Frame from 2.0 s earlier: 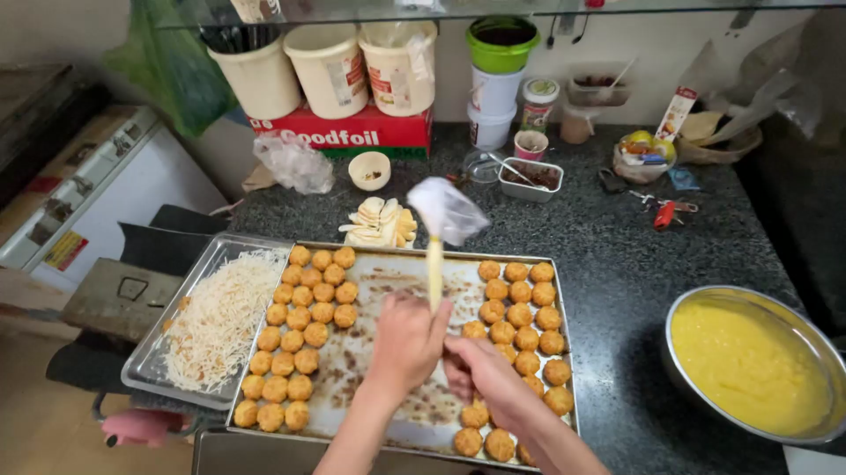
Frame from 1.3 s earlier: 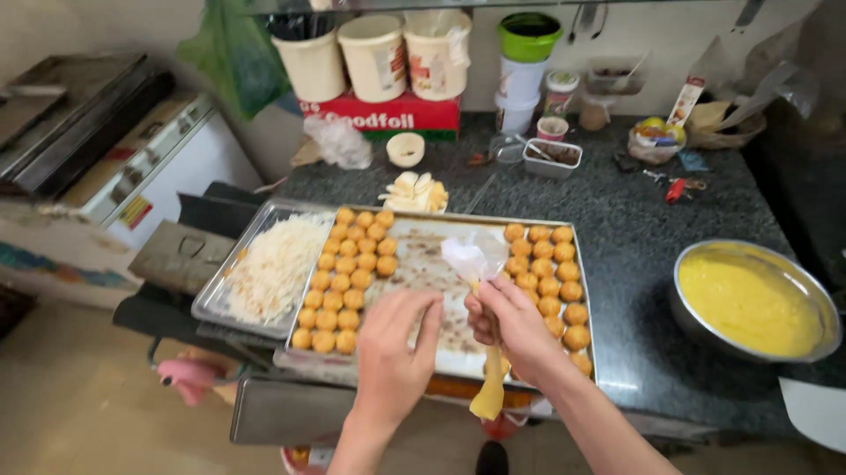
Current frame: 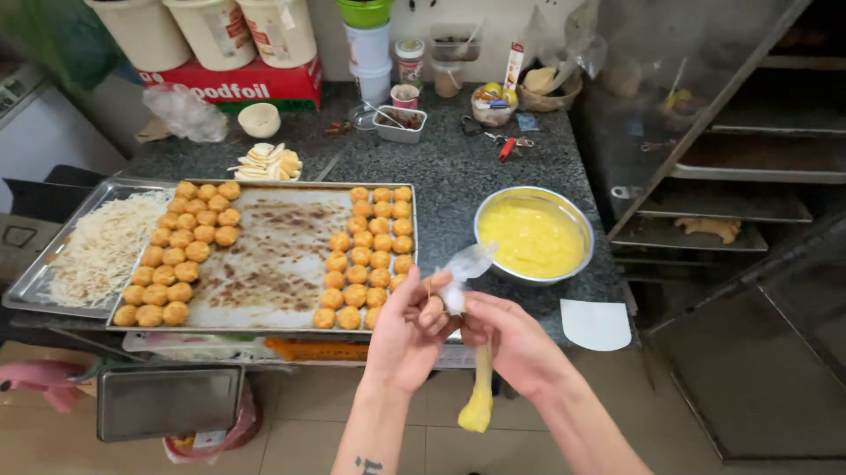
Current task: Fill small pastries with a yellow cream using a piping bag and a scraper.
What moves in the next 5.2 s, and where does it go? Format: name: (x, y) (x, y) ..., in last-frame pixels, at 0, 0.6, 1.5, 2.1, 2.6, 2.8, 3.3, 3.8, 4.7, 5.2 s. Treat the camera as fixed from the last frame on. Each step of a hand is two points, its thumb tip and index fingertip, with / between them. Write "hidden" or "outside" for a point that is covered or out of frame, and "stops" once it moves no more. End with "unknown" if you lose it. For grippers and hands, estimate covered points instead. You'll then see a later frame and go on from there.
clear plastic piping bag: (478, 332) (472, 297) (448, 307) (482, 292) (469, 288) (480, 272) (432, 272) (442, 312) (487, 318) (528, 330)
small yellow rubber band: (400, 295) (456, 272) (441, 295) (460, 288) (459, 281) (458, 278) (447, 289) (442, 315) (479, 317) (515, 329)
left hand: (408, 272)/(444, 276) (421, 247)/(434, 268) (410, 263)/(437, 253) (434, 273)/(442, 307) (419, 256)/(435, 279) (421, 261)/(446, 272) (445, 279)/(453, 269) (440, 281)/(449, 281) (478, 310)/(483, 306) (512, 334)/(514, 332)
right hand: (470, 304)/(453, 305) (469, 286)/(469, 258) (452, 297)/(439, 278) (541, 247)/(473, 253) (476, 269)/(462, 284) (523, 235)/(467, 227) (456, 293)/(439, 293) (446, 312)/(460, 331) (495, 307)/(487, 308) (544, 330)/(529, 309)

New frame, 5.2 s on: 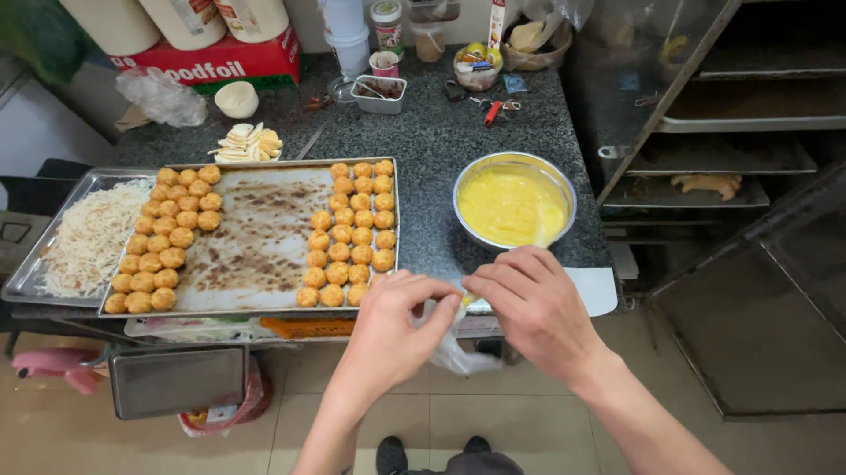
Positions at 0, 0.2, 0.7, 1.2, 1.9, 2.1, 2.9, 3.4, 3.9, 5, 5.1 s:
clear plastic piping bag: (469, 301) (479, 306) (490, 316) (493, 322) (470, 305) (454, 239) (542, 147) (544, 169) (616, 178) (795, 282) (764, 271)
small yellow rubber band: (467, 300) (472, 303) (477, 308) (476, 309) (445, 260) (437, 248) (424, 140) (436, 139) stops
left hand: (452, 306)/(455, 303) (468, 311)/(466, 311) (474, 317)/(480, 320) (483, 314)/(478, 323) (448, 275)/(452, 271) (427, 250)/(431, 248) (405, 119)/(408, 124) (505, 140)/(514, 147) (608, 198)/(616, 228) (724, 378)/(711, 374) (680, 346)/(680, 340)
right hand: (488, 300)/(468, 279) (492, 305)/(473, 280) (504, 298)/(483, 283) (495, 297)/(485, 290) (474, 270)/(465, 271) (482, 233)/(464, 249) (544, 145)/(527, 143) (548, 152)/(553, 155) (646, 199)/(669, 164) outside/(794, 216) outside/(758, 212)

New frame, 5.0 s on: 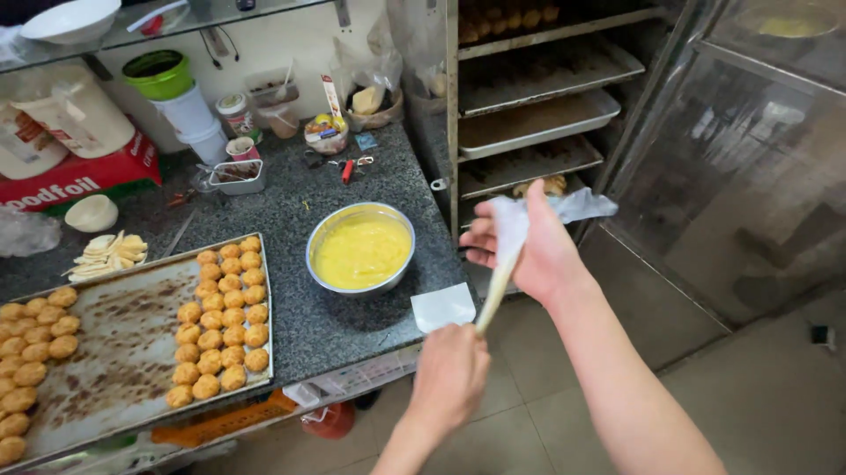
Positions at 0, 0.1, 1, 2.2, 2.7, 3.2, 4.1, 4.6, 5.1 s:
clear plastic piping bag: (505, 257) (487, 254) (420, 287) (401, 323) (390, 314) (374, 306) (511, 306) (533, 312) (582, 311)
left hand: (485, 348)/(477, 347) (455, 332)/(454, 326) (409, 264)/(412, 268) (359, 331)/(376, 332) (325, 303)/(357, 294) (308, 273)/(340, 258) (444, 302)/(467, 309) (467, 305)/(476, 319) (433, 333)/(422, 318)
right hand: (545, 177)/(485, 209) (542, 183)/(475, 211) (451, 267)/(448, 302) (436, 283)/(422, 285) (455, 273)/(428, 280) (450, 343)/(408, 271) (463, 299)/(455, 268) (489, 281)/(475, 280) (548, 298)/(544, 302)

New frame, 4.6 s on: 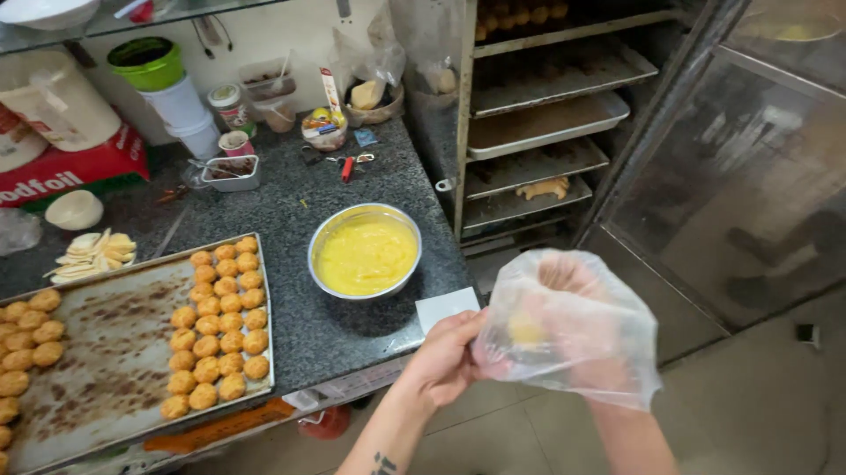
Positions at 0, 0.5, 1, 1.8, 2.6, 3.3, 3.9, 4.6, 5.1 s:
clear plastic piping bag: (566, 327) (619, 328) (642, 291) (483, 204) (459, 190) (473, 210) (480, 224) (454, 203) (439, 197)
white plastic scraper: (447, 310) (447, 310) (476, 305) (365, 203) (375, 220) (382, 234) (387, 251) (418, 129) (385, 122)
left hand: (487, 313)/(496, 328) (440, 334)/(428, 319) (464, 313)/(456, 300) (340, 214)/(352, 212) (365, 239)/(375, 243) (367, 248)/(372, 245) (377, 258)/(380, 259) (396, 173)/(400, 149) (356, 157)/(372, 140)
right hand: (532, 302)/(514, 299) (582, 312)/(577, 317) (600, 281)/(592, 284) (438, 205)/(437, 187) (415, 204)/(425, 202) (430, 222)/(431, 218) (434, 239)/(438, 231) (411, 209)/(417, 183) (394, 208)/(412, 186)

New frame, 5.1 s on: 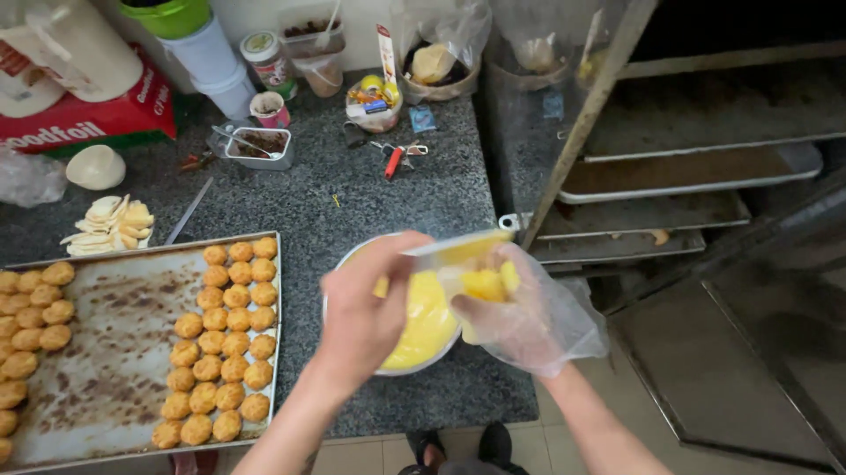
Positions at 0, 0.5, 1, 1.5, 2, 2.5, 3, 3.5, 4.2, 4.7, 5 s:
clear plastic piping bag: (518, 303) (540, 306) (541, 308) (549, 317) (560, 327) (534, 321) (534, 304) (538, 309) (557, 318) (530, 316) (503, 310)
white plastic scraper: (459, 247) (418, 258) (398, 263) (437, 302) (433, 303) (505, 288) (407, 265) (425, 303) (428, 313) (487, 239) (477, 275)
left hand: (404, 258)/(431, 244) (401, 261)/(410, 267) (377, 275)/(380, 260) (420, 304)/(427, 297) (419, 303)/(423, 298) (449, 279)/(483, 272) (376, 269)/(379, 268) (398, 308)/(410, 299) (411, 307)/(419, 304) (429, 242)/(451, 233) (421, 293)/(436, 265)
right hand: (449, 307)/(481, 271) (467, 292)/(492, 256) (472, 293)/(495, 259) (487, 300)/(507, 270) (493, 312)/(515, 281) (475, 315)/(485, 275) (466, 296)/(487, 253) (480, 298)/(501, 264) (498, 305)/(521, 273) (470, 290)/(486, 264) (445, 316)/(463, 254)

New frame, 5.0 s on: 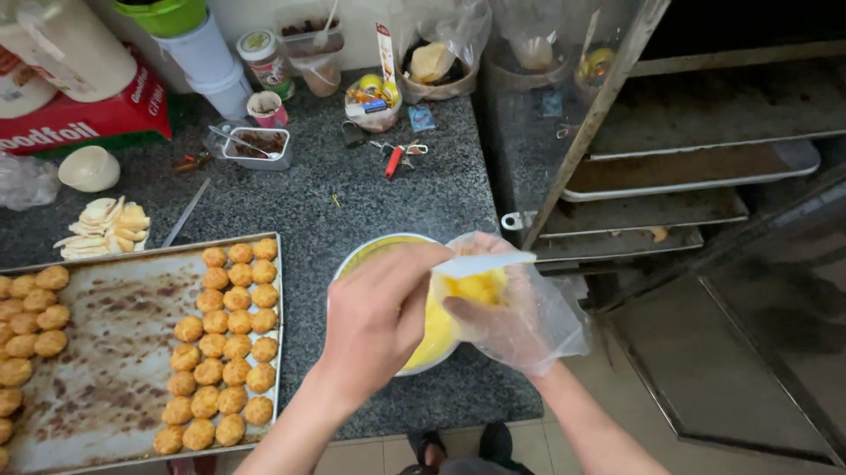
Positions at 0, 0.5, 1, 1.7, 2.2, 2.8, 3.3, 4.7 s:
clear plastic piping bag: (505, 301) (514, 286) (549, 293) (557, 305) (543, 307) (499, 294) (502, 292) (419, 391)
white plastic scraper: (482, 265) (373, 256) (414, 262) (429, 301) (435, 237) (386, 217) (352, 272) (327, 310)
left hand: (427, 284)/(443, 255) (348, 265)/(352, 263) (395, 282)/(398, 268) (414, 301)/(419, 293) (412, 237)/(418, 231) (347, 241)/(358, 222) (339, 286)/(337, 284) (307, 337)/(309, 372)
right hand: (448, 307)/(464, 246) (456, 289)/(493, 230) (487, 284)/(522, 236) (496, 296)/(533, 251) (479, 305)/(521, 249) (446, 302)/(475, 233) (444, 300)/(465, 244) (395, 420)/(401, 407)

